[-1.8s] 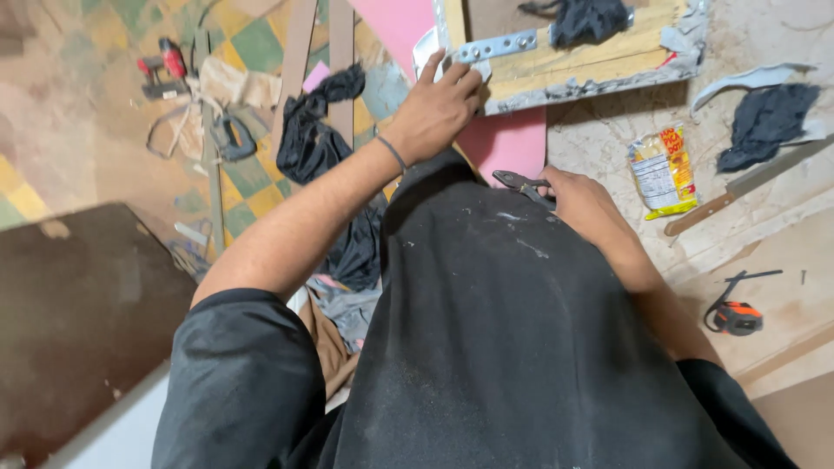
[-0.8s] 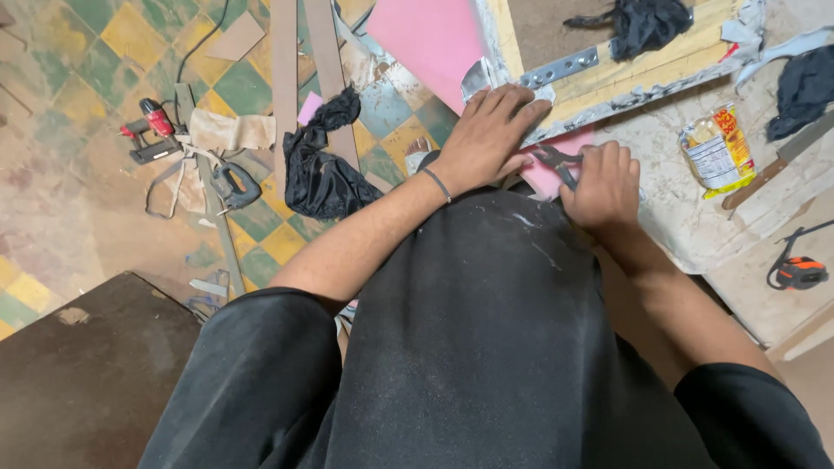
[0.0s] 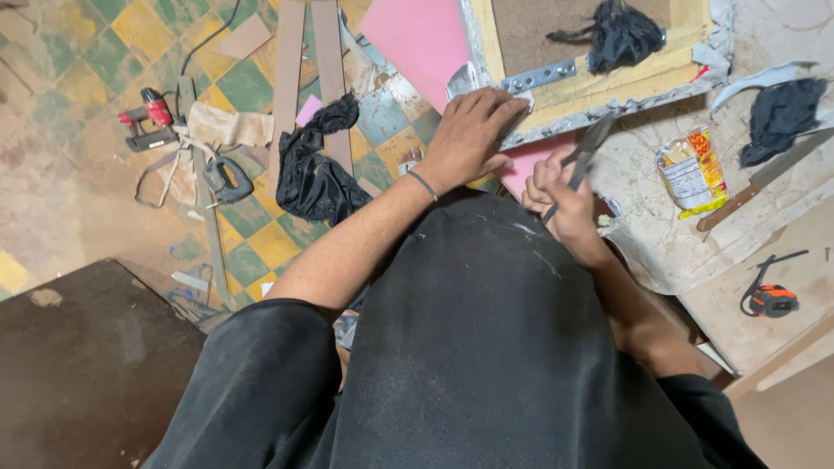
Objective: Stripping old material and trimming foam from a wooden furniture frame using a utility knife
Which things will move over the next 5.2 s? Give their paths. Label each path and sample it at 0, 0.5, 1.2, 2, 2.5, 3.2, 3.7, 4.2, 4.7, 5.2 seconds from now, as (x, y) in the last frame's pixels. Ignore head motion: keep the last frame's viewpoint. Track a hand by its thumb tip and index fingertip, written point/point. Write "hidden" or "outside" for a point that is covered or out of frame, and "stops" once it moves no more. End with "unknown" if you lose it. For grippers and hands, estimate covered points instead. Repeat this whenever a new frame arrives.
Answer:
black-handled pliers: (579, 167) (569, 164) (547, 161) (748, 187) outside (822, 75) stops
large knife with wooden handle: (768, 175) (768, 175) (768, 175) (768, 175) (768, 175) outside (778, 181) (781, 186) (737, 173) (809, 164)
left hand: (510, 166)/(525, 99) (520, 141)/(520, 121) (501, 129)/(523, 115) (534, 145)/(535, 136) (571, 137)/(564, 130) (752, 177)/(736, 154) (751, 106)/(736, 102) (751, 103)/(733, 104) (738, 114)/(721, 112) (766, 103)/(754, 103)
right hand: (540, 171)/(555, 180) (563, 188)/(580, 146) (559, 174)/(570, 165) (715, 186)/(718, 191) outside (820, 219)/(816, 192) (799, 238)/(796, 204) (805, 245)/(793, 212) (721, 207)/(727, 192) (830, 201)/(806, 176)

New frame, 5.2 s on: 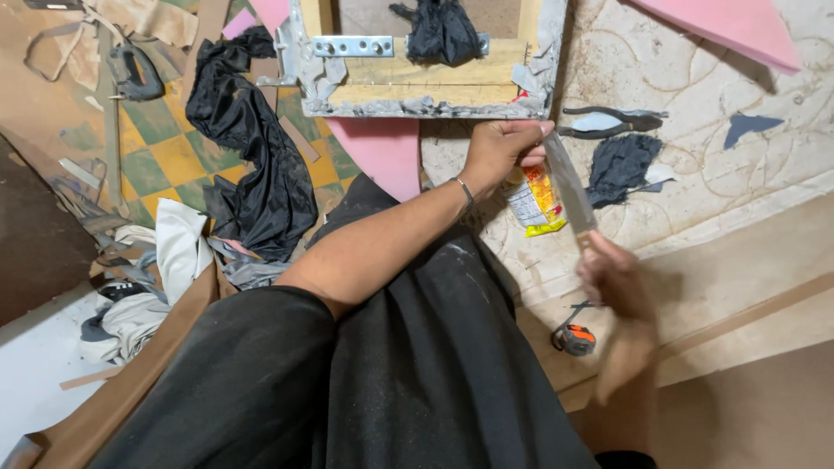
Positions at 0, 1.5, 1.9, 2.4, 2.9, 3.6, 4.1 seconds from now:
large knife with wooden handle: (577, 208) (537, 224) (522, 206) (530, 205) (534, 215) (539, 199) (523, 219)
left hand: (545, 130)/(545, 129) (542, 138)/(538, 136) (530, 135)/(526, 131) (527, 130)/(525, 128) (533, 130)/(528, 136) (522, 129)/(523, 133) (520, 136)/(520, 134)
right hand: (588, 251)/(585, 223) (532, 273)/(542, 247) (512, 233)/(521, 218) (523, 243)/(534, 225) (539, 268)/(540, 237) (533, 228)/(542, 215) (520, 268)/(525, 238)

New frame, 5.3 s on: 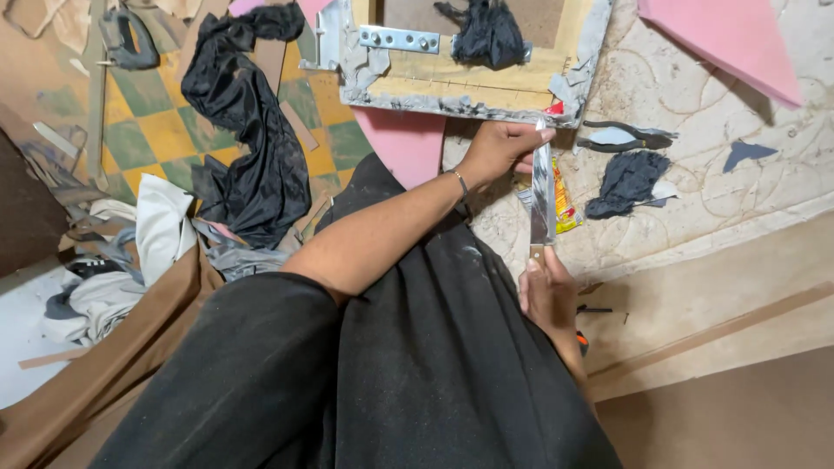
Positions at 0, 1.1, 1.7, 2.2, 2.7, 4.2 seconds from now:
large knife with wooden handle: (542, 218) (544, 213) (541, 213) (531, 200) (534, 221) (540, 213)
right hand: (531, 266)/(542, 244) (531, 269)/(533, 240) (530, 264)/(524, 253) (513, 224)/(516, 221) (523, 266)/(526, 244) (524, 258)/(519, 245)

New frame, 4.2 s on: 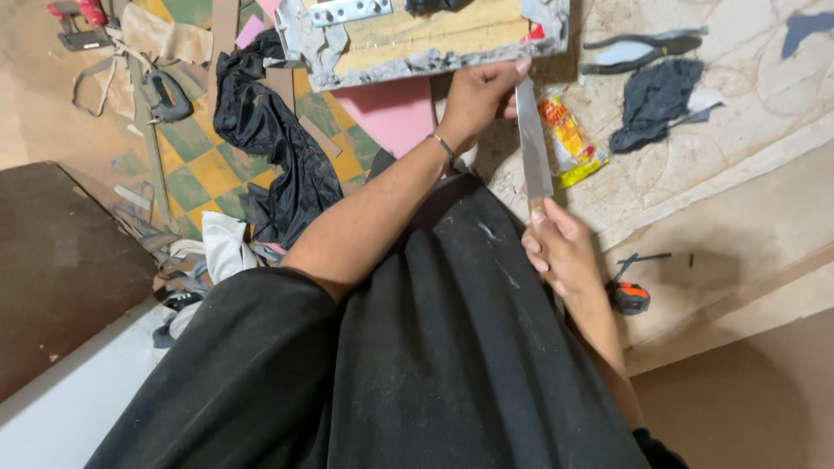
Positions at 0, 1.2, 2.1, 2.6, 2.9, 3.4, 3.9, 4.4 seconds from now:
large knife with wooden handle: (537, 171) (534, 166) (551, 168) (543, 169) (529, 160) (538, 172) (522, 182) (524, 175)
left hand: (521, 73)/(527, 87) (516, 84)/(514, 84) (519, 84)/(528, 88) (520, 88)/(519, 93) (515, 86)/(515, 88) (517, 76)/(521, 85) (508, 86)/(509, 84) (507, 91)/(507, 82)
right hand: (532, 222)/(527, 209) (536, 212)/(538, 188) (559, 221)/(546, 219) (541, 215)/(550, 203) (523, 193)/(531, 184) (543, 233)/(536, 202) (523, 234)/(525, 206) (521, 227)/(530, 194)

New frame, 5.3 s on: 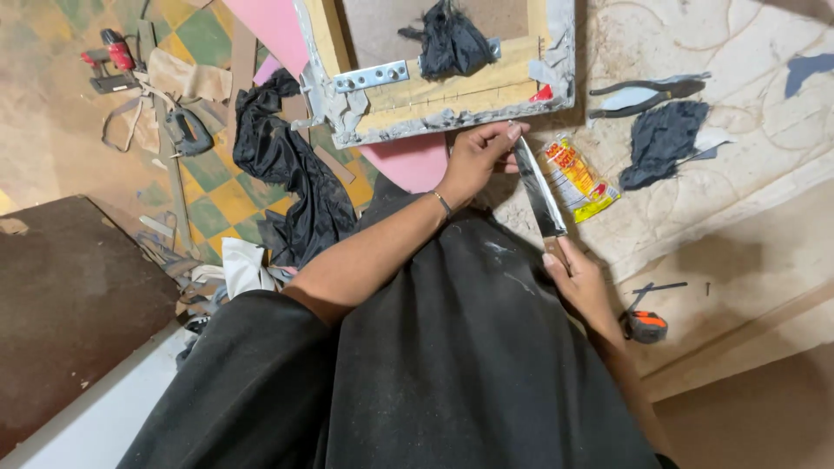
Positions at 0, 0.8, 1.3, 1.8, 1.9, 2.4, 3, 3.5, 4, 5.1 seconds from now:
large knife with wooden handle: (546, 211) (529, 192) (527, 209) (530, 190) (528, 203) (534, 224) (525, 204) (542, 207) (545, 205) (526, 210)
right hand: (548, 259)/(556, 232) (525, 234)/(537, 217) (530, 252)/(525, 229) (529, 223)/(539, 207) (526, 243)/(537, 221) (540, 266)/(538, 245) (524, 246)/(520, 243) (537, 248)/(542, 237) (542, 238)/(552, 223) (527, 256)/(531, 237)

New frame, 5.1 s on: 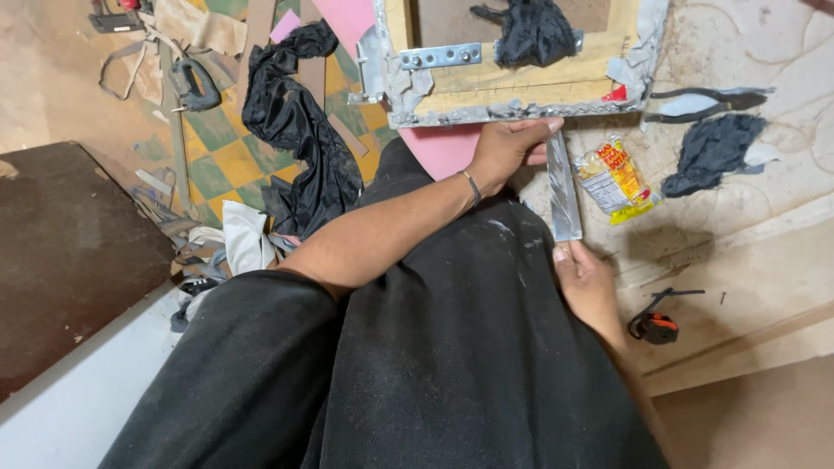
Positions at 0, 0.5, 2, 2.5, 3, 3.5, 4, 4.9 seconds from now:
large knife with wooden handle: (564, 212) (561, 214) (565, 207) (572, 207) (552, 201) (564, 201) (574, 205) (551, 196)
left hand: (555, 129)/(552, 126) (553, 134)/(549, 130) (553, 122)/(548, 121) (554, 128)/(550, 126) (542, 127)/(539, 124) (543, 112)/(550, 118) (540, 119)/(544, 124) (531, 126)/(530, 123)
right hand: (559, 258)/(564, 239) (558, 262)/(557, 240) (564, 248)/(562, 231) (566, 239)/(574, 226) (545, 235)/(560, 221) (566, 252)/(548, 229) (582, 262)/(577, 248) (548, 233)/(551, 225)

